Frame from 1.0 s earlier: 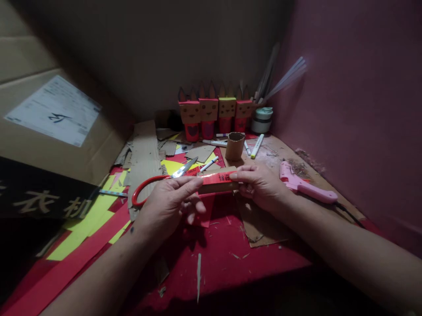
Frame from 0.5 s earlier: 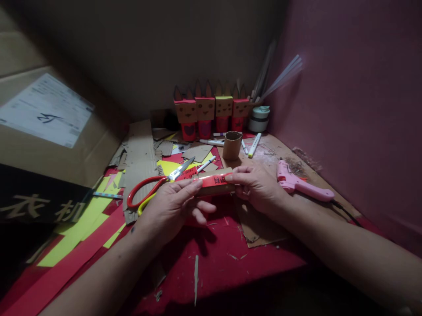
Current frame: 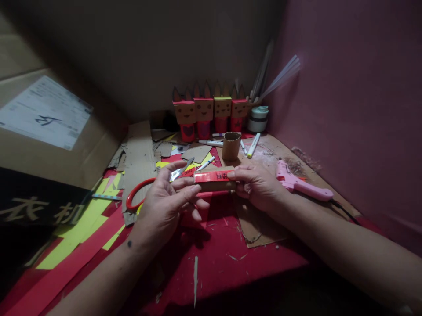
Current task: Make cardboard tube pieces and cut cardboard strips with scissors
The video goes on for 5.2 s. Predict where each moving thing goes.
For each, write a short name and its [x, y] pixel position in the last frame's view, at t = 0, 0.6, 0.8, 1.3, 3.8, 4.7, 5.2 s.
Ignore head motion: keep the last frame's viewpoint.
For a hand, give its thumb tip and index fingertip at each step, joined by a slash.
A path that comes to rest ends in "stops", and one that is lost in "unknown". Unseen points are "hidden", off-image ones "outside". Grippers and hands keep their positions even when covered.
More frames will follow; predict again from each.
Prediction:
cardboard tube with red tape: [214, 182] [214, 182] [213, 183] [213, 186] [210, 182] [206, 184] [206, 185]
pink hot glue gun: [296, 183] [296, 183] [296, 183] [296, 183] [242, 196] [235, 192] [239, 191]
left hand: [204, 187]/[192, 165] [202, 185]/[193, 178] [197, 183]/[194, 173] [210, 191]/[210, 173] [206, 199]/[209, 172] [207, 201]/[211, 174] [211, 200]/[214, 176]
right hand: [225, 176]/[235, 179] [227, 176]/[236, 180] [225, 177]/[237, 181] [225, 180]/[236, 182] [245, 213]/[219, 188] [240, 203]/[215, 185] [243, 205]/[220, 182]

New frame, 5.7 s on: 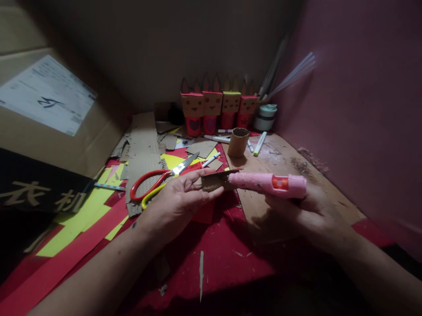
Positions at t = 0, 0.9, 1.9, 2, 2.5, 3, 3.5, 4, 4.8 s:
pink hot glue gun: [271, 184] [293, 180] [306, 176] [298, 174] [301, 180] [305, 188] stops
left hand: [225, 194]/[232, 170] [224, 194]/[229, 170] [218, 191]/[218, 163] [217, 192]/[217, 164] [199, 170]/[208, 170] [209, 173]/[216, 169] [209, 177]/[213, 169] stops
right hand: [268, 195]/[246, 173] [286, 195]/[264, 173] [306, 185]/[290, 163] [304, 184]/[295, 162] [258, 171]/[252, 181] [231, 166]/[234, 176] [237, 168]/[236, 171] [239, 168]/[237, 170] [236, 175]/[236, 170]

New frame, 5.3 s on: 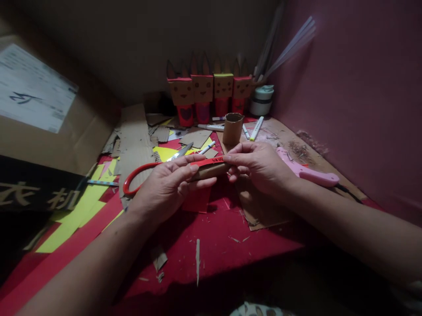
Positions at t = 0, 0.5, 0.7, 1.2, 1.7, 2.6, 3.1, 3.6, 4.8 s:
cardboard tube with red tape: [208, 168] [209, 167] [210, 166] [213, 162] [207, 165] [200, 162] [206, 160] [203, 163] [212, 159]
left hand: [202, 165]/[210, 157] [202, 168]/[207, 157] [203, 169]/[207, 156] [208, 170]/[213, 162] [210, 170]/[200, 160] [206, 170]/[192, 149] [207, 170]/[190, 139] [212, 173]/[191, 139] [206, 172]/[192, 143]
right hand: [223, 157]/[232, 158] [223, 159]/[232, 154] [222, 161]/[229, 144] [219, 167]/[219, 140] [215, 171]/[211, 153] [211, 170]/[208, 162] [214, 169]/[205, 154] [212, 172]/[202, 162] [215, 172]/[204, 156]

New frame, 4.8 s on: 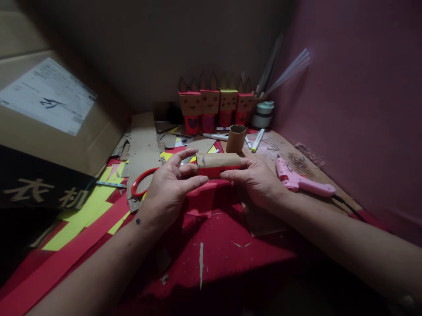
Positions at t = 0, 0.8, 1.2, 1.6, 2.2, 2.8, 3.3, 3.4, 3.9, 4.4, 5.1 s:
cardboard tube with red tape: [218, 165] [200, 165] [204, 163] [207, 164] [204, 169] [210, 166] [206, 173] [208, 174] [197, 172] [209, 175] [208, 191]
left hand: [213, 176]/[200, 150] [209, 173]/[194, 150] [199, 173]/[187, 148] [207, 172]/[191, 148] [214, 176]/[197, 156] [208, 173]/[196, 150] [191, 162]/[188, 151] [183, 156]/[181, 148] [195, 182]/[197, 176] [200, 181]/[201, 170] [202, 193]/[213, 170]
right hand: [222, 177]/[211, 162] [209, 180]/[196, 170] [217, 173]/[204, 160] [217, 174]/[204, 163] [214, 181]/[199, 169] [220, 175]/[212, 169] [228, 168]/[214, 162] [229, 167]/[218, 162] [224, 160]/[222, 174] [217, 180]/[213, 148] [214, 191]/[205, 173]

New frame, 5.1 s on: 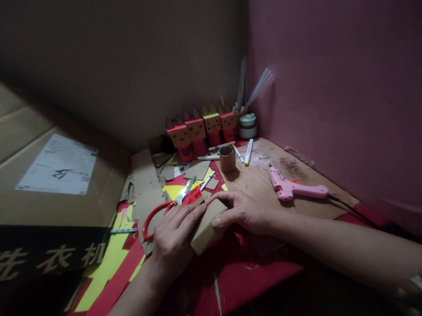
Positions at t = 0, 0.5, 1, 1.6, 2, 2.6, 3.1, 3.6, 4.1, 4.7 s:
cardboard tube with red tape: [210, 226] [201, 223] [207, 242] [211, 225] [214, 218] [210, 207] [185, 199] [211, 180] [222, 199] [223, 193]
left hand: [206, 225]/[210, 203] [200, 227]/[202, 204] [211, 242]/[213, 211] [204, 221]/[206, 208] [205, 219]/[207, 205] unknown
right hand: [214, 228]/[204, 208] [220, 197]/[210, 192] [224, 212]/[213, 215] [222, 214]/[207, 215] [220, 216]/[204, 208] [220, 207]/[207, 204] [224, 189]/[229, 201] [232, 193]/[233, 199] [220, 227]/[214, 168] [220, 209]/[223, 197]

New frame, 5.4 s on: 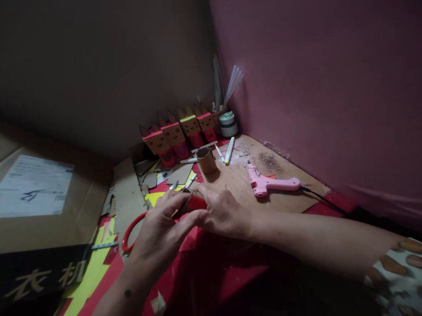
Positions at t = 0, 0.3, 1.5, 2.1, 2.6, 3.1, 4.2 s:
cardboard tube with red tape: [190, 204] [183, 173] [214, 170] stops
small cardboard scrap with red tape: [173, 204] [173, 204] [173, 204] [173, 204] [158, 199] hidden hidden
long cardboard strip: [128, 196] [128, 196] [128, 196] [128, 196] [128, 196] [128, 196] [95, 198]
right hand: [188, 218]/[190, 202] [193, 224]/[197, 186] [240, 245]/[244, 251] [235, 236]/[247, 241] [182, 220]/[193, 227] [188, 225]/[201, 232] [181, 240]/[198, 236]

